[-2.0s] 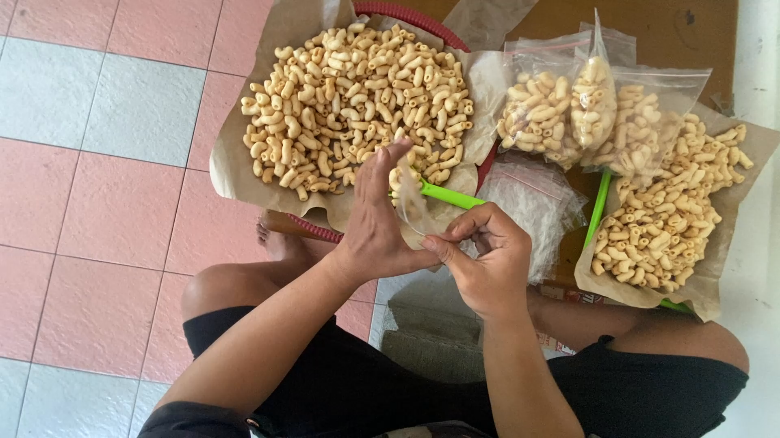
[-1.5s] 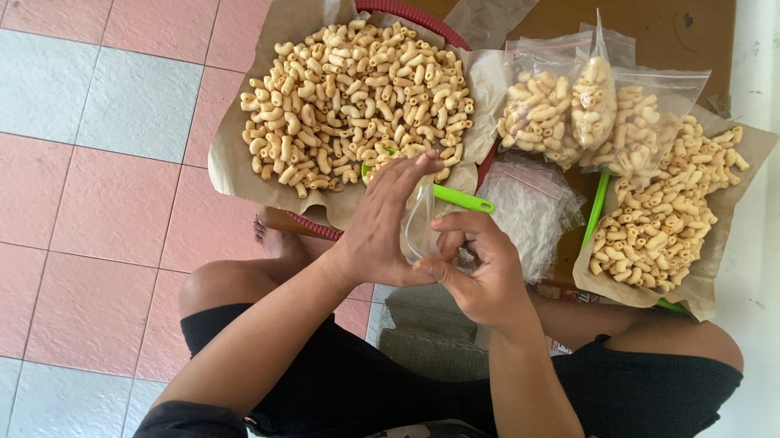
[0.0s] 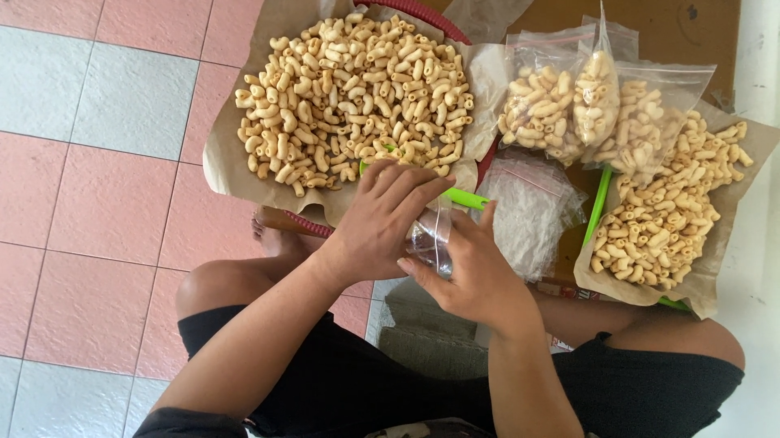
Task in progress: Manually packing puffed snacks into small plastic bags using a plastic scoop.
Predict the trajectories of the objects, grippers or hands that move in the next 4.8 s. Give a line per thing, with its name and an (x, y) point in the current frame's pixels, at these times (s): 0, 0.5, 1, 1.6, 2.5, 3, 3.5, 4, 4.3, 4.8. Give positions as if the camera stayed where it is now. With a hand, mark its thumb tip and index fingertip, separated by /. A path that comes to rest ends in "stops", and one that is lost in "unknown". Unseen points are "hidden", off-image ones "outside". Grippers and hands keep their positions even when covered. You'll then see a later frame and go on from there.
small clear zip bag: (431, 234) (423, 223) (364, 162) (357, 163) (370, 173) (375, 169) (375, 176) (375, 161) (384, 164) (386, 166)
green plastic scoop: (448, 193) (448, 193) (429, 187) (448, 174) (480, 167) (476, 171) (484, 171) (491, 180) (495, 171) (500, 168)
left hand: (432, 243)/(452, 181) (427, 232)/(438, 172) (410, 203)/(348, 97) (399, 191)/(352, 120) (407, 200)/(351, 149) (405, 188)/(356, 144) (417, 215)/(360, 144) (408, 186)/(359, 129) (414, 183)/(364, 110) (410, 186)/(369, 107)
right hand: (404, 262)/(412, 221) (407, 246)/(409, 241) (455, 205)/(472, 188) (486, 178)/(487, 169) (534, 175)/(532, 172) (522, 175)/(521, 172) (541, 174)/(538, 173) (554, 175)/(548, 178) (546, 175)/(547, 170) (552, 175)/(550, 170)

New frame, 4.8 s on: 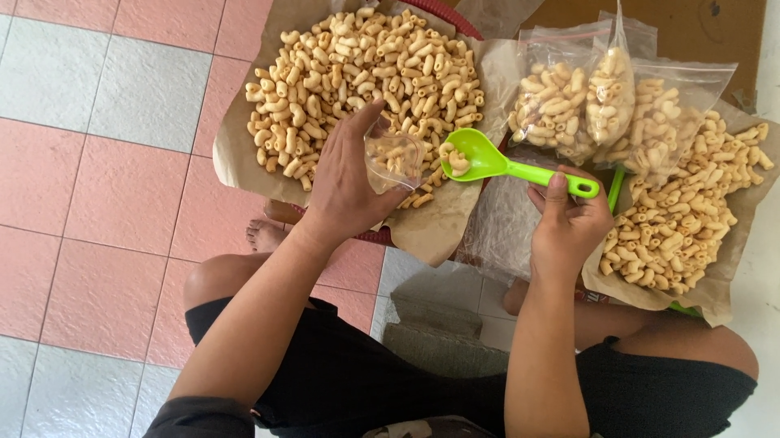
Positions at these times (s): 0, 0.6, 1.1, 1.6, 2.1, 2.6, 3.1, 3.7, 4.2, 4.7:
small clear zip bag: (394, 162) (399, 170) (386, 159) (382, 158) (375, 149) (395, 157) (382, 149) (365, 137) (384, 150) (381, 149)
green plastic scoop: (509, 167) (475, 176) (516, 170) (478, 164) (472, 167) (528, 162) (517, 166) (439, 171) (528, 159) (506, 166)
left hand: (418, 183)/(378, 103) (427, 187)/(384, 108) (417, 174)/(363, 100) (426, 181)/(359, 96) (407, 165)/(360, 138) (414, 178)/(379, 112) (401, 159)/(356, 105) (391, 147)/(330, 89) (400, 165)/(359, 101) (407, 165)/(359, 103)
right hand: (564, 174)/(562, 169) (535, 226)/(545, 208) (558, 193)/(567, 183) (516, 179)/(517, 172) (521, 178)/(518, 177) (602, 189)/(595, 183) (575, 199)/(580, 191) (482, 182)/(480, 180) (592, 189)/(592, 182) (568, 230)/(581, 211)

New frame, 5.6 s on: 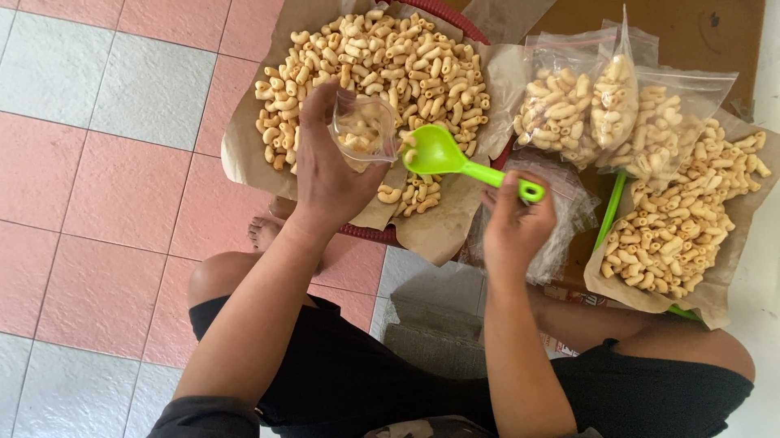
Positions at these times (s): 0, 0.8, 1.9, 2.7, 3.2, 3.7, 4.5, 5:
small clear zip bag: (364, 129) (378, 140) (383, 141) (336, 118) (346, 124) (388, 149) (319, 113) (329, 116)
green plastic scoop: (467, 167) (522, 157) (517, 155) (424, 185) (454, 182) (498, 165) (447, 171) (435, 174)
left hand: (398, 145)/(332, 82) (395, 148)/(353, 93) (405, 152)/(359, 98) (367, 127)/(295, 71) (377, 134)/(306, 77) (413, 160)/(373, 103) (353, 119)/(270, 68) (359, 128)/(287, 73)
right hand: (510, 179)/(510, 175) (574, 216)/(588, 198) (579, 188)/(578, 178) (459, 187)/(459, 183) (504, 181)/(501, 181) (562, 211)/(566, 195) (481, 180)/(483, 176) (479, 178)/(477, 178)

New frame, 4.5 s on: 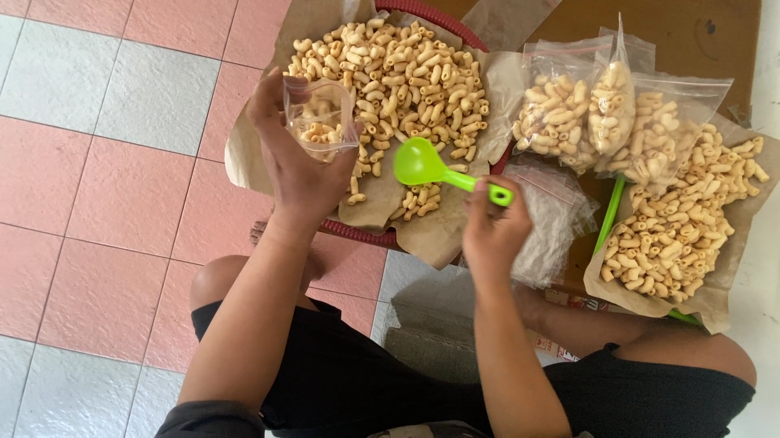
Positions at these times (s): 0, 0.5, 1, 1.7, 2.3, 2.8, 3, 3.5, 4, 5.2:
small clear zip bag: (321, 118) (330, 122) (379, 140) (325, 116) (324, 119) (374, 143) (378, 149) (356, 132) (361, 133) (366, 133)
green plastic scoop: (446, 175) (434, 178) (512, 154) (459, 168) (428, 176) (496, 157) (470, 165) (504, 182) (474, 166) (477, 159)
left hand: (353, 124)/(273, 75) (359, 133)/(289, 80) (392, 151)/(354, 97) (353, 129)/(281, 75) (358, 126)/(278, 75) (395, 149)/(349, 96) (408, 160)/(358, 102) (385, 141)/(321, 86) (386, 143)/(324, 84) (392, 152)/(336, 88)
right hand: (480, 184)/(481, 180) (478, 182)/(476, 182) (583, 192)/(580, 184) (491, 180)/(491, 174) (471, 182)/(469, 184) (559, 197)/(561, 181) (519, 219)/(532, 201) (542, 184)/(544, 185) (518, 181)/(513, 182) (525, 177)/(524, 176)

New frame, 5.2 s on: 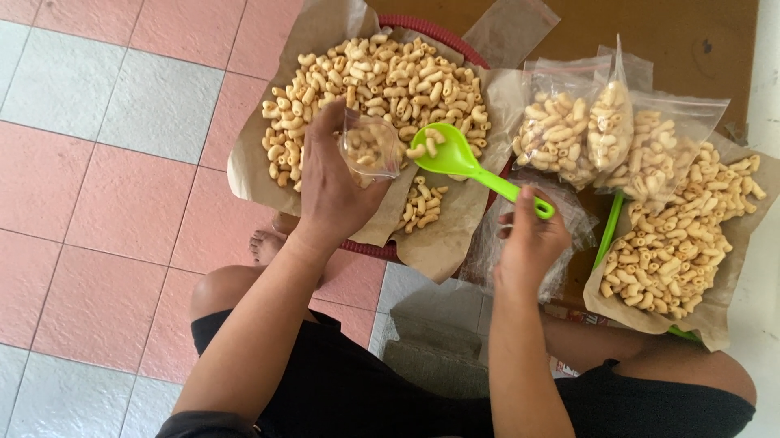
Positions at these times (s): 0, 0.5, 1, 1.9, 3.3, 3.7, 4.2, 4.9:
small clear zip bag: (369, 147) (383, 161) (346, 137) (365, 146) (334, 125) (372, 144) (362, 144) (322, 126)
green plastic scoop: (478, 173) (469, 182) (483, 191) (494, 174) (441, 189) (514, 170) (503, 179) (411, 194)
left hand: (394, 166)/(340, 104) (403, 175)/(360, 111) (371, 147)/(307, 93) (382, 157)/(330, 101) (372, 132)/(295, 80) (395, 155)/(335, 96) (390, 150)/(334, 103) (357, 133)/(281, 85)
right hand: (526, 192)/(525, 191) (519, 239)/(533, 222) (527, 204)/(528, 201) (546, 200)/(543, 193) (488, 198)/(485, 200) (576, 213)/(575, 199) (550, 231)/(557, 217) (448, 197)/(444, 198)

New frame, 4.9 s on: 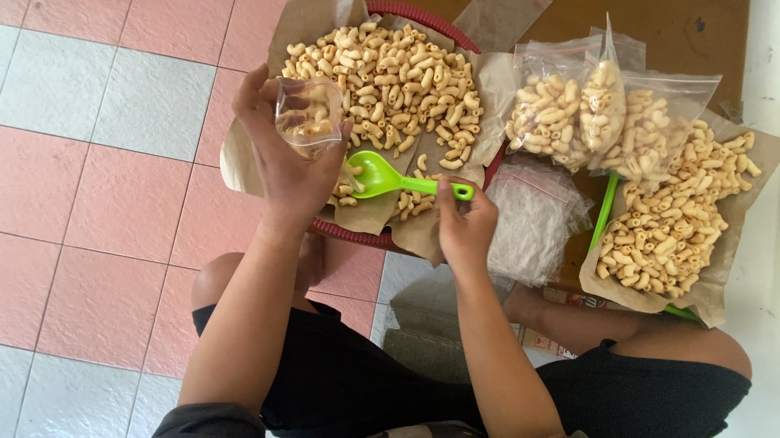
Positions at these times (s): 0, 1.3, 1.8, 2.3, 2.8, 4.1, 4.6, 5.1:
small clear zip bag: (310, 114) (326, 116) (329, 120) (342, 125) (369, 141) (378, 136) (352, 127) (317, 112)
green plastic scoop: (403, 183) (467, 166) (415, 167) (456, 165) (466, 151) (514, 148) (502, 146) (400, 181)
left hand: (345, 120)/(265, 73) (356, 126)/(290, 72) (363, 130)/(294, 74) (372, 138)/(309, 83) (396, 152)/(340, 94) (400, 149)/(348, 94) (372, 132)/(321, 86) (348, 119)/(274, 71)
right hand: (440, 184)/(437, 185) (498, 174)/(497, 171) (450, 171)/(449, 170) (505, 172)/(502, 178) (521, 203)/(534, 187) (584, 177)/(576, 173) (561, 182)/(560, 175) (433, 181)/(431, 182)

